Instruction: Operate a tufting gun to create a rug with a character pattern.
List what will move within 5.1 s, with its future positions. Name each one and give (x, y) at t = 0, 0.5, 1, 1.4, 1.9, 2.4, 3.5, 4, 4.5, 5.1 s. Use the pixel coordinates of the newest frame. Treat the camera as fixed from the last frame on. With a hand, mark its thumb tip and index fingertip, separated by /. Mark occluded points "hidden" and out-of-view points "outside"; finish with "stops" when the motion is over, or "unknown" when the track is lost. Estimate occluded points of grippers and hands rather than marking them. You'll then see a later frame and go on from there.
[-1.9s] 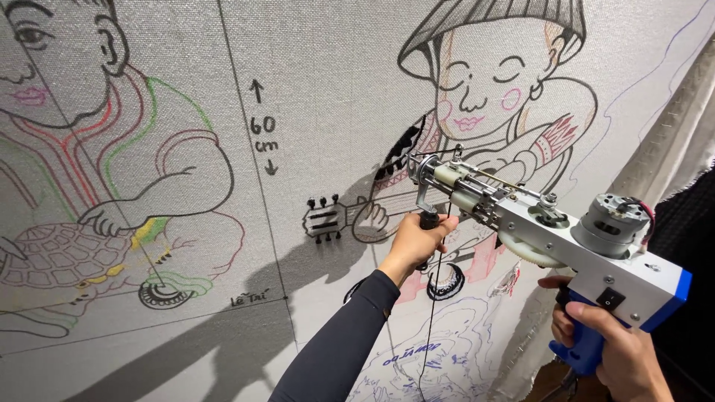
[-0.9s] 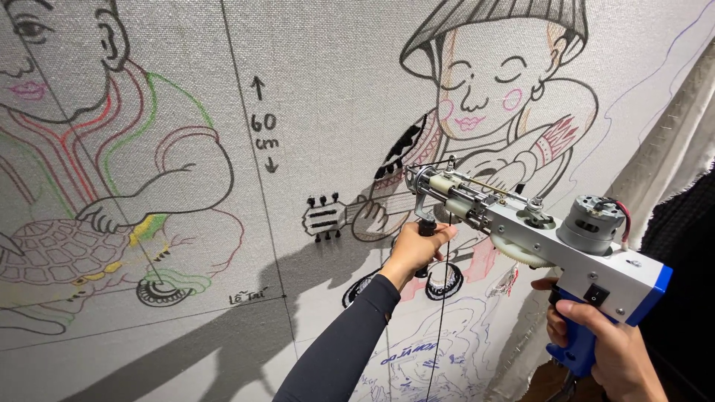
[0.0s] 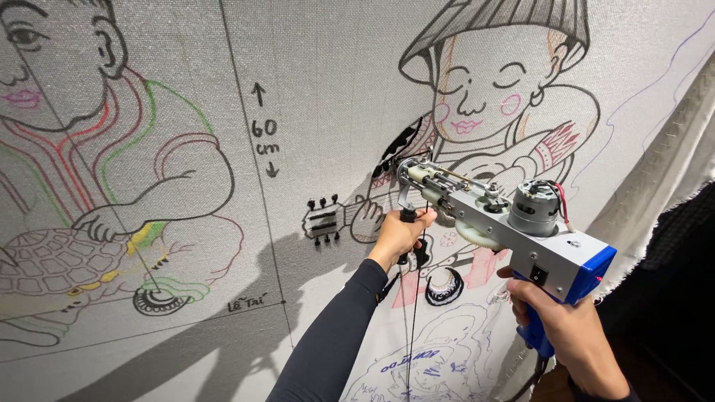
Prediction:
white and blue tufting gun: (502, 224) (496, 223) (504, 223) (552, 237) (565, 230) (556, 241) (561, 218) (553, 223) stops
left hand: (434, 213)/(431, 219) (435, 208)/(431, 208) (438, 210)/(436, 206) (459, 225)/(453, 228) (463, 220)/(461, 223) (434, 215)/(419, 205) (401, 164)/(389, 163) (406, 174)/(401, 176) (404, 166)/(394, 161) (405, 181)/(400, 183)
right hand: (512, 282)/(506, 278) (508, 279)/(513, 286) (518, 287)/(513, 273) (580, 303)/(560, 280) (592, 303)/(562, 282) (586, 306)/(561, 279) (599, 282)/(560, 266) (592, 287)/(560, 271) (587, 288)/(559, 272) (586, 288)/(558, 271)

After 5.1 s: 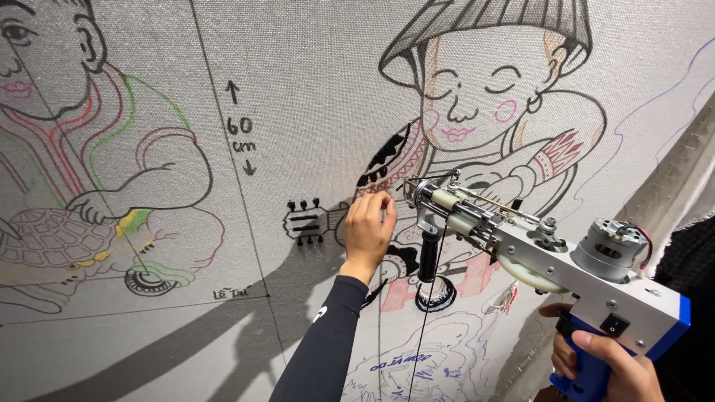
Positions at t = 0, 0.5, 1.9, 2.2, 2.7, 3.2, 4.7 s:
white and blue tufting gun: (547, 258) (543, 252) (541, 244) (510, 242) (482, 243) (493, 246) (495, 257)
left hand: (392, 202)/(387, 203) (434, 252)/(434, 227) (453, 243)/(450, 244) (439, 226)/(436, 222) (426, 221)/(424, 218) (431, 221)/(430, 217) (433, 229)/(432, 219)
right hand: (578, 336)/(554, 311) (578, 333)/(546, 306) (569, 320)/(546, 304) (522, 312)/(528, 313) (490, 314)/(500, 312) (502, 316)/(511, 312) (507, 332)/(521, 293)

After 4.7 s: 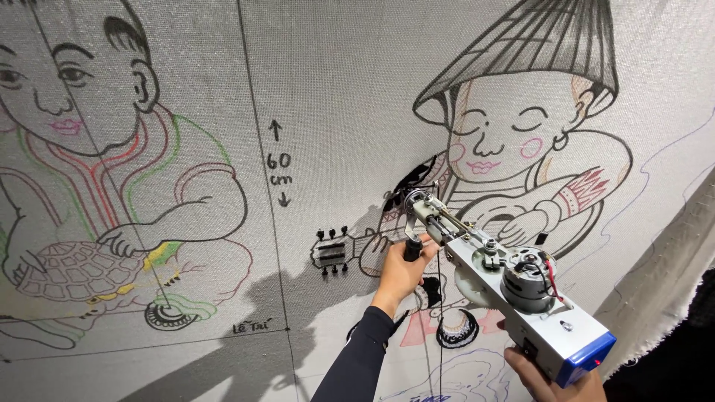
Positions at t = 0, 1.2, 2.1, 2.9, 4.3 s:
white and blue tufting gun: (497, 279) (504, 292) (324, 334) (368, 334) outside
left hand: (436, 249)/(434, 240) (417, 284)/(414, 271) (266, 362)/(272, 364) (306, 360)/(311, 363) outside

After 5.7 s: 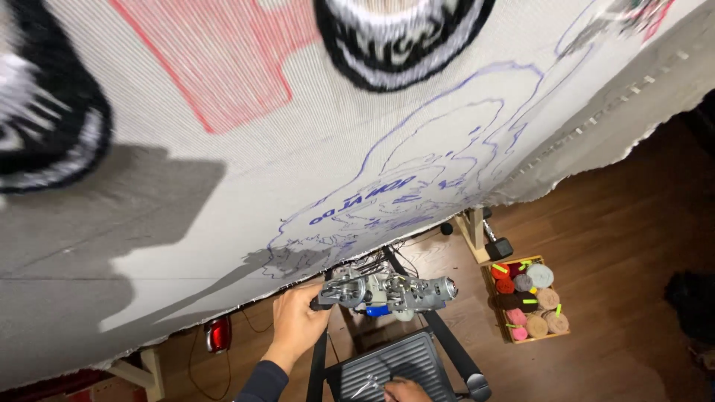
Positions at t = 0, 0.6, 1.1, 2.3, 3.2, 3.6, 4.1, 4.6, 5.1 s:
white and blue tufting gun: (391, 294) (411, 260) (394, 235) (330, 185) (338, 202) (348, 204) (348, 212) (348, 208) (357, 211)
small silver scissors: (369, 386) (651, 279) hidden hidden hidden hidden hidden hidden hidden
left hand: (331, 302)/(332, 292) (313, 268)/(310, 255) (254, 241)/(244, 237) (144, 188)/(165, 197) (159, 200)/(168, 209) (171, 206)/(177, 218) (169, 204)/(176, 218) (162, 207)/(172, 220) (164, 201)/(174, 205)
right hand: (389, 398)/(389, 395) (549, 233)/(533, 224) outside unknown

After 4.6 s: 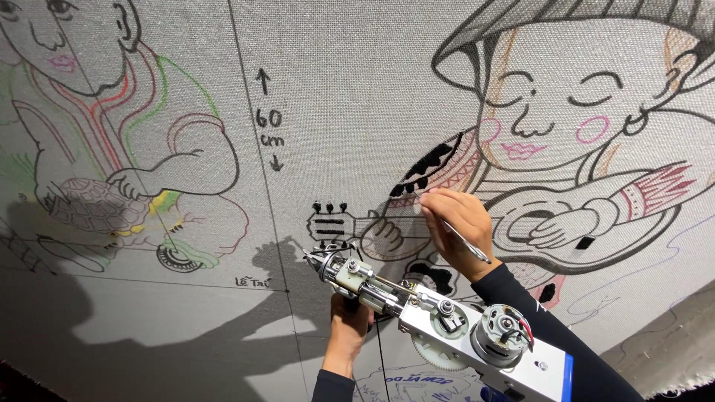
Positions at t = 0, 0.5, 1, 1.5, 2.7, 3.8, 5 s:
small silver scissors: (459, 238) (457, 236) (446, 230) (451, 236) (459, 228) (458, 230) (453, 229)

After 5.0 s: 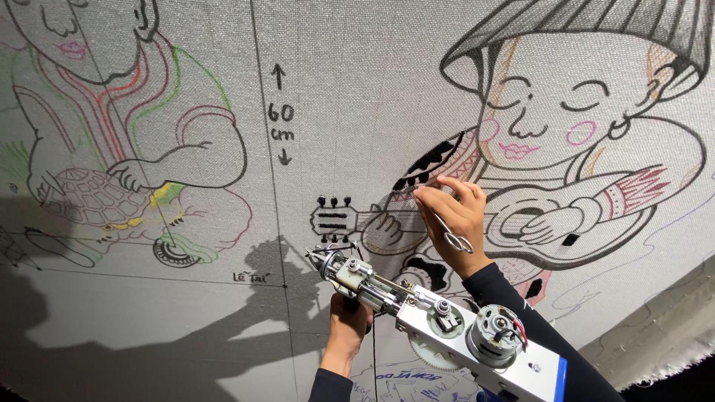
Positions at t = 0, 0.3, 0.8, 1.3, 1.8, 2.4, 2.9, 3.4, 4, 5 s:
small silver scissors: (447, 229) (457, 234) (458, 234) (439, 229) (444, 235) (449, 233) (448, 231) (432, 224) (437, 224) (467, 222)
right hand: (419, 202)/(418, 193) (423, 203)/(423, 199) (422, 203)/(423, 197) (410, 202)/(410, 195) (412, 207)/(413, 201) (414, 204)/(415, 198) (413, 202)/(414, 195) (407, 199)/(407, 188) (408, 199)/(410, 191) (439, 195)/(439, 189)

